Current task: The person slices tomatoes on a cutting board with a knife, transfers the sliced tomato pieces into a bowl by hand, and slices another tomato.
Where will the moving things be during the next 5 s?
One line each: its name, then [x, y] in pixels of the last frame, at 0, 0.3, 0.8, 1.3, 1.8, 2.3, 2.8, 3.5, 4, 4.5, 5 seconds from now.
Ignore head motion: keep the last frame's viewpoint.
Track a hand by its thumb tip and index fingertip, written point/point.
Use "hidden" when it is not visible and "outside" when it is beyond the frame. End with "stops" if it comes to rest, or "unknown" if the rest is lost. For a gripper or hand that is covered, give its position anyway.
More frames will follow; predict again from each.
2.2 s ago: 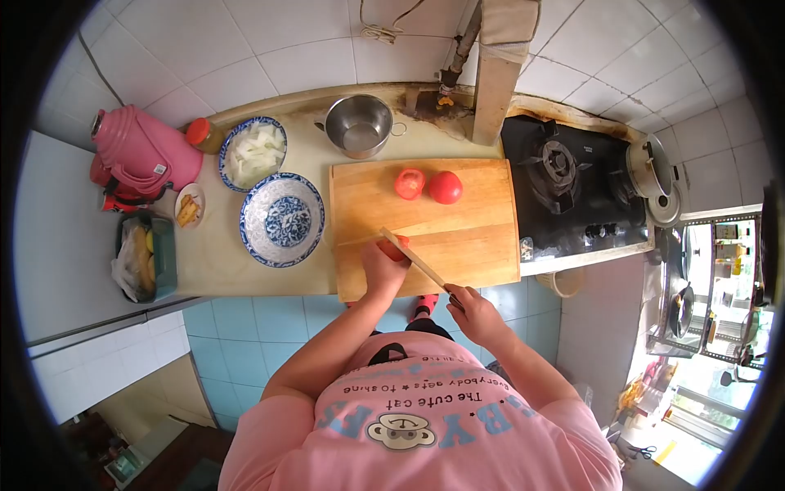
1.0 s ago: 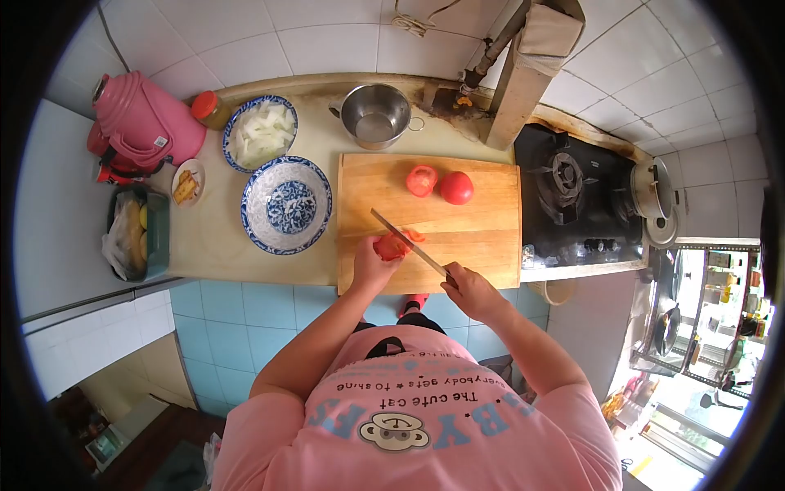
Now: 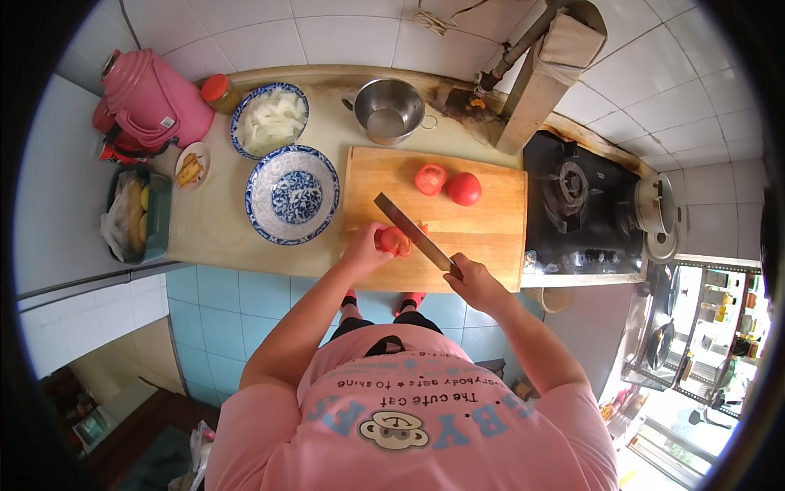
steel cleaver with wooden handle: [418, 237] [409, 236] [415, 227] [414, 237] [411, 230] [416, 227] [415, 236] [407, 227] [411, 247] [399, 230] [417, 246]
left hand: [392, 254]/[385, 230] [394, 253]/[384, 229] [398, 254]/[383, 232] [403, 254]/[388, 234] [404, 251]/[389, 229] [405, 254]/[384, 238] [412, 251]/[388, 238] [400, 259]/[386, 237] [404, 256]/[390, 238] [393, 262]/[384, 239] [390, 253]/[383, 239]
right hand: [447, 276]/[456, 269] [438, 273]/[447, 267] [433, 265]/[443, 259] [434, 276]/[444, 272] [427, 268]/[438, 264] [431, 266]/[442, 260] [435, 277]/[446, 273] [426, 265]/[436, 257] [436, 285]/[445, 278] [423, 266]/[431, 260] [443, 286]/[454, 280]

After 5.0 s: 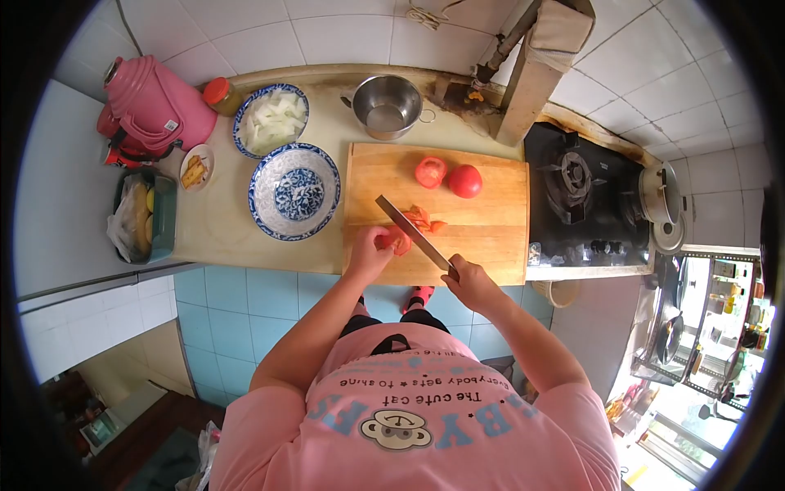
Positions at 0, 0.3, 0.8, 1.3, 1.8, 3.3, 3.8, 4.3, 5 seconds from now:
steel cleaver with wooden handle: [418, 238] [415, 237] [410, 220] [407, 231] [413, 217] [418, 219] [417, 235] [401, 223] [412, 228]
right hand: [445, 277]/[456, 271] [443, 274]/[453, 267] [426, 256]/[437, 251] [431, 265]/[442, 260] [423, 254]/[434, 251] [429, 254]/[441, 249] [442, 269]/[455, 265] [421, 256]/[431, 250] [428, 268]/[440, 262]

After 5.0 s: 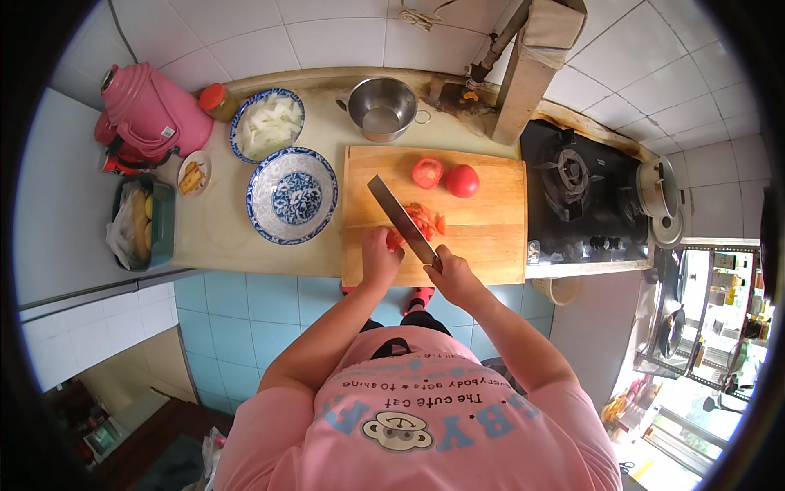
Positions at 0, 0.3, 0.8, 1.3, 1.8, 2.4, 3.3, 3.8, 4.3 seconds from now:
steel cleaver with wooden handle: [410, 230] [398, 219] [400, 219] [412, 231] [400, 231] [413, 220] [393, 222] [410, 230] [404, 242]
right hand: [427, 268]/[438, 262] [417, 258]/[427, 251] [415, 252]/[425, 245] [432, 268]/[443, 263] [420, 264]/[429, 258] [426, 260]/[437, 254] [411, 255]/[420, 247] [426, 273]/[438, 266] [427, 279]/[439, 274]

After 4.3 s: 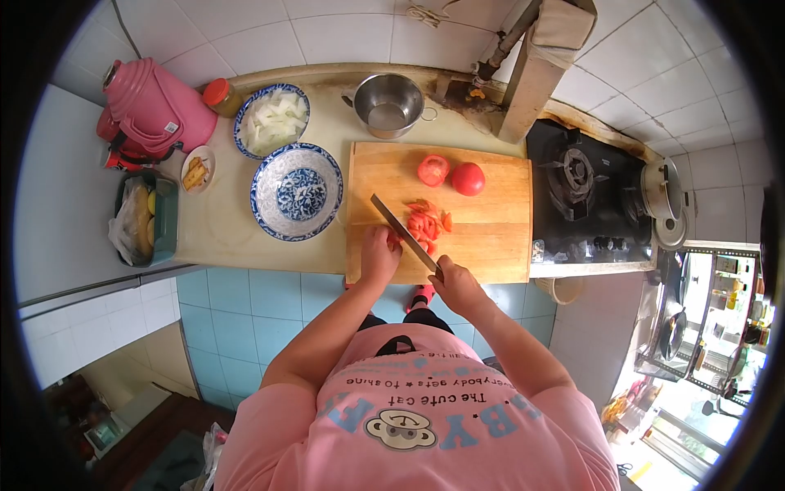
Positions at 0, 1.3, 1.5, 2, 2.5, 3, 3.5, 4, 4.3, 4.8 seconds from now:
steel cleaver with wooden handle: [410, 239] [409, 249] [406, 245] [412, 228] [413, 236] [414, 220] [477, 234] [480, 256] [463, 245] [442, 245]
red tomato half: [394, 239] [391, 246] [390, 246] [419, 226] [415, 228] [420, 226] [424, 227] [431, 227] stops
left hand: [395, 241]/[391, 237] [390, 248]/[391, 240] [389, 247]/[392, 240] [386, 251]/[385, 244] [400, 244]/[395, 235] [396, 238]/[389, 228] [408, 235]/[396, 206] [430, 256]/[435, 205] [444, 252]/[444, 206] [446, 239]/[442, 205]
right hand: [432, 277]/[444, 272] [437, 286]/[447, 280] [433, 282]/[442, 275] [427, 268]/[437, 259] [430, 277]/[442, 269] [429, 265]/[440, 256] [486, 279]/[497, 269] [488, 284]/[483, 288] [466, 275]/[464, 280] [435, 279]/[438, 279]

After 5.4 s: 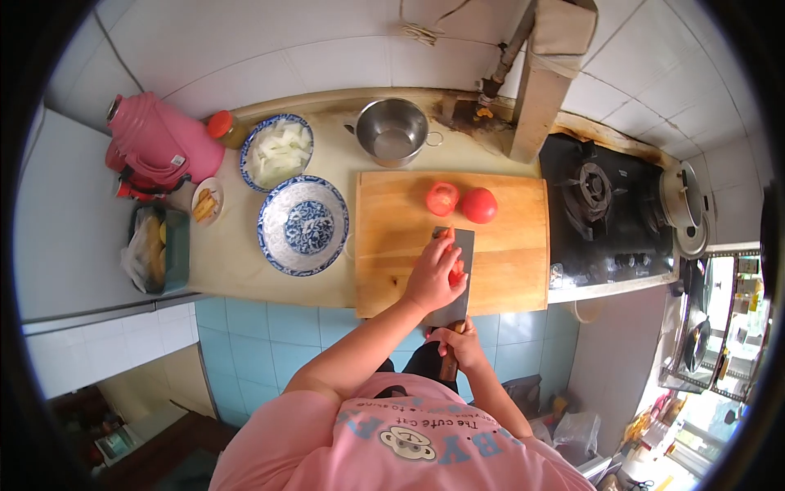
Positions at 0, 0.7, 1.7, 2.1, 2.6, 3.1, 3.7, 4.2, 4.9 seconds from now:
steel cleaver with wooden handle: [451, 285] [307, 257] [476, 266] [489, 273] [443, 283] [423, 264] [434, 262] [418, 251] [426, 266]
red tomato half: [453, 260] [307, 236] [299, 226] stops
red tomato half: [443, 199] [443, 199] [440, 198] [426, 240] [423, 271] [420, 273] [414, 269] [414, 270] [407, 268]
left hand: [463, 274]/[459, 249] [301, 215]/[293, 209] [439, 214]/[423, 184] [438, 252]/[422, 229] [436, 278]/[417, 266] [431, 279]/[408, 264] [416, 283]/[409, 262] [415, 283]/[408, 263] [406, 276]/[405, 267]
right hand: [438, 329]/[447, 322] [307, 295]/[318, 284] [467, 322]/[481, 316] [494, 330]/[503, 322] [471, 322]/[478, 313] [448, 298]/[458, 291] [459, 301]/[473, 298] [442, 290]/[454, 287] [451, 305]/[465, 301]

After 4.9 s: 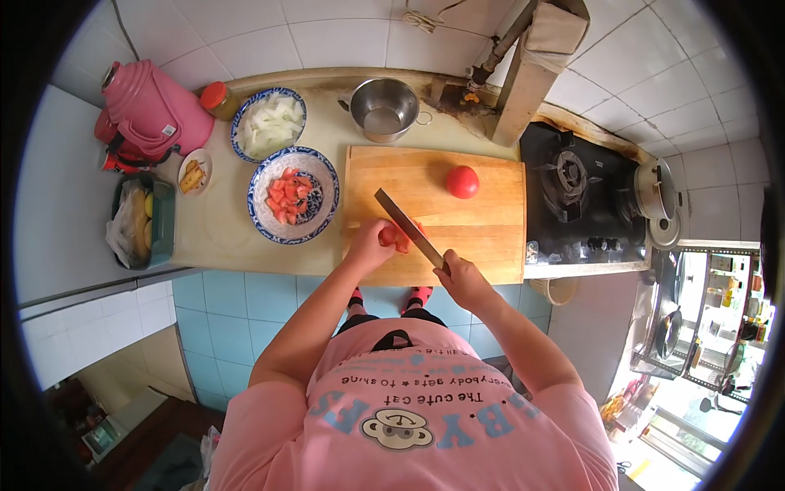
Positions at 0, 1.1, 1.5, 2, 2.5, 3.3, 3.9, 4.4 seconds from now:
steel cleaver with wooden handle: [413, 233] [419, 237] [413, 239] [411, 223] [414, 227] [415, 216] [410, 237] [397, 222]
red tomato half: [394, 237] [403, 244] [406, 246] [399, 239] [398, 241] [397, 248] stops
left hand: [394, 243]/[393, 234] [407, 253]/[394, 244] [410, 250]/[398, 238] [401, 248]/[391, 236] [398, 253]/[388, 234] stops
right hand: [437, 270]/[450, 267] [444, 275]/[456, 272] [436, 271]/[446, 266] [433, 256]/[444, 253] [439, 263]/[452, 259] [425, 249]/[436, 248] [435, 272]/[447, 268] [419, 253]/[429, 246]

